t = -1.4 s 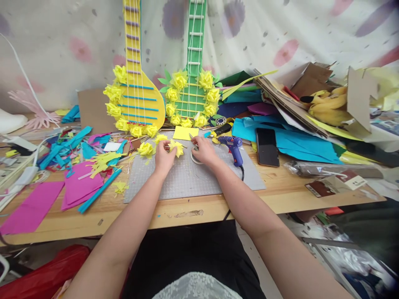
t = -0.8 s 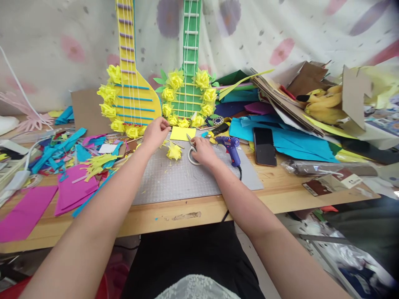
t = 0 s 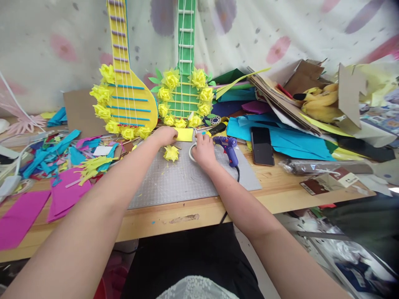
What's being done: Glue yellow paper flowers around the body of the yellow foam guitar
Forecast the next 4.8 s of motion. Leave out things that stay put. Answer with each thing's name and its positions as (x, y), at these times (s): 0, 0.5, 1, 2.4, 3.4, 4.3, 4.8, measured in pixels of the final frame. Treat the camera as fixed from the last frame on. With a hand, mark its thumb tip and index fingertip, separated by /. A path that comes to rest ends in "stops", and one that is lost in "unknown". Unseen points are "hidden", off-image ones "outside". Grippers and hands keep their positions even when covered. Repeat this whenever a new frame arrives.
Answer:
yellow paper strip: (184, 135) (184, 134) (181, 133) (165, 141) (166, 143) (164, 146) (164, 145)
left hand: (174, 141)/(176, 139) (174, 137)/(174, 138) (174, 138)/(174, 138) (168, 139)/(170, 134) (167, 143)/(167, 132) (165, 140)/(165, 139) (166, 142)/(166, 138)
right hand: (198, 147)/(196, 138) (197, 146)/(194, 139) (189, 136)/(185, 129) (175, 146)/(175, 143) (174, 149)/(180, 139) (175, 146)/(180, 144) (174, 147)/(180, 146)

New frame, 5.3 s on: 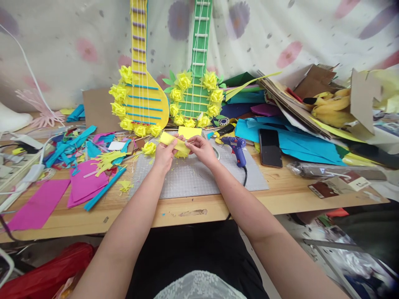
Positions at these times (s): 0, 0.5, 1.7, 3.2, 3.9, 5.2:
yellow paper strip: (175, 143) (177, 140) (181, 140) (186, 139) (185, 143) (181, 142)
left hand: (179, 139)/(178, 135) (182, 138)/(181, 134) (171, 126)/(170, 132) (189, 141)/(184, 142) (185, 136)/(183, 143) (183, 137)/(180, 141)
right hand: (184, 144)/(187, 144) (183, 142)/(189, 146) (184, 142)/(191, 145) (185, 133)/(189, 130) (189, 143)/(185, 143) (181, 136)/(184, 132)

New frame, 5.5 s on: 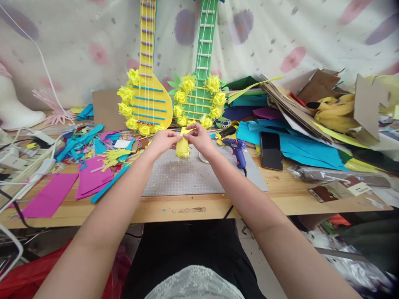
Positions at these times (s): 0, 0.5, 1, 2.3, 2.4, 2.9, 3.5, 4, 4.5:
white-handled scissors: (203, 157) (205, 151) (206, 144) (189, 145) (189, 145) (188, 146) (186, 145) (190, 131) (182, 129)
yellow paper strip: (183, 141) (169, 136) (164, 143) (161, 142) (161, 142) (163, 143) (166, 145) (168, 145) (177, 146)
left hand: (186, 136)/(181, 140) (171, 135)/(169, 138) (163, 142)/(166, 142) (160, 138)/(162, 141) (160, 138)/(162, 141) (163, 140)/(163, 143) (169, 146)/(165, 147) (170, 149)/(169, 148) (180, 151)/(174, 148)
right hand: (183, 135)/(187, 131) (200, 146)/(204, 142) (209, 146)/(211, 140) (187, 136)/(188, 156) (186, 136)/(188, 155) (186, 135)/(187, 157) (187, 135)/(190, 154) (188, 130)/(191, 138) (177, 144)/(185, 133)

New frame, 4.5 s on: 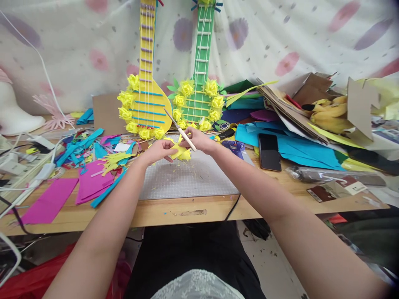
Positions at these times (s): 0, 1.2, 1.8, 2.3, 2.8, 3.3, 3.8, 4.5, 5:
white-handled scissors: (183, 133) (215, 139) (204, 137) (196, 145) (193, 152) (195, 152) (198, 152) (201, 155) (200, 154)
yellow paper strip: (177, 149) (196, 139) (187, 143) (170, 139) (174, 143) (176, 144) (177, 145) (180, 150) (181, 151)
left hand: (180, 154)/(174, 151) (185, 145)/(188, 123) (189, 140)/(187, 142) (175, 139)/(173, 140) (176, 142)/(173, 142) (177, 143)/(175, 143) (180, 143)/(177, 143) (182, 149)/(182, 147) (184, 150)/(184, 147)
right hand: (177, 147)/(185, 136) (204, 140)/(211, 141) (192, 139)/(203, 140) (189, 147)/(196, 150) (187, 156)/(196, 159) (188, 155)/(199, 159) (193, 156)/(200, 158) (197, 160)/(207, 162) (196, 160)/(204, 162)

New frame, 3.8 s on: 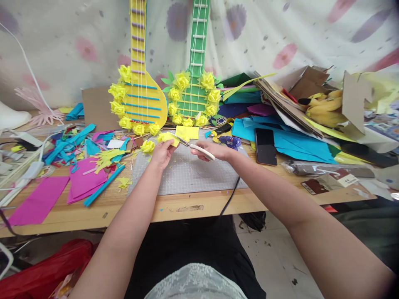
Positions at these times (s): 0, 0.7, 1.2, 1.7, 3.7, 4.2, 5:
left hand: (175, 139)/(172, 139) (178, 144)/(178, 142) (180, 146)/(179, 143) (179, 147)/(179, 144) (168, 135)/(165, 137) (169, 137)/(168, 138) (172, 137)/(169, 140)
right hand: (188, 152)/(197, 153) (193, 155)/(203, 158) (192, 156)/(201, 158) (193, 157)/(201, 156) (186, 149)/(194, 148) (180, 153)/(191, 158) (183, 154)/(195, 157)

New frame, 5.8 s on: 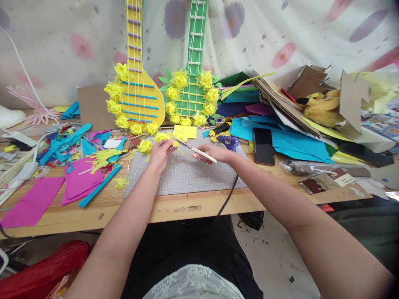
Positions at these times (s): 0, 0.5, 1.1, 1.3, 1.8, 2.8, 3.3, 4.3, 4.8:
white-handled scissors: (196, 150) (197, 151) (195, 151) (195, 151) (195, 151) (194, 151) (197, 145) (196, 140) (197, 140)
yellow paper strip: (173, 142) (177, 145) (180, 147) (180, 148) (171, 147) (177, 150) (171, 142) (179, 140) (174, 143)
left hand: (175, 138)/(170, 142) (179, 142)/(175, 144) (182, 144)/(178, 146) (182, 145)/(179, 146) (174, 145)/(170, 145) (180, 147)/(176, 148) (171, 140)/(170, 140) (180, 138)/(176, 138) (175, 140)/(171, 143)
right hand: (190, 158)/(201, 159) (191, 158)/(202, 160) (189, 157)/(200, 159) (190, 156)/(199, 160) (189, 158)/(200, 160) (187, 158)/(199, 160) (191, 148)/(198, 151) (198, 142)/(199, 132) (200, 139)/(198, 135)

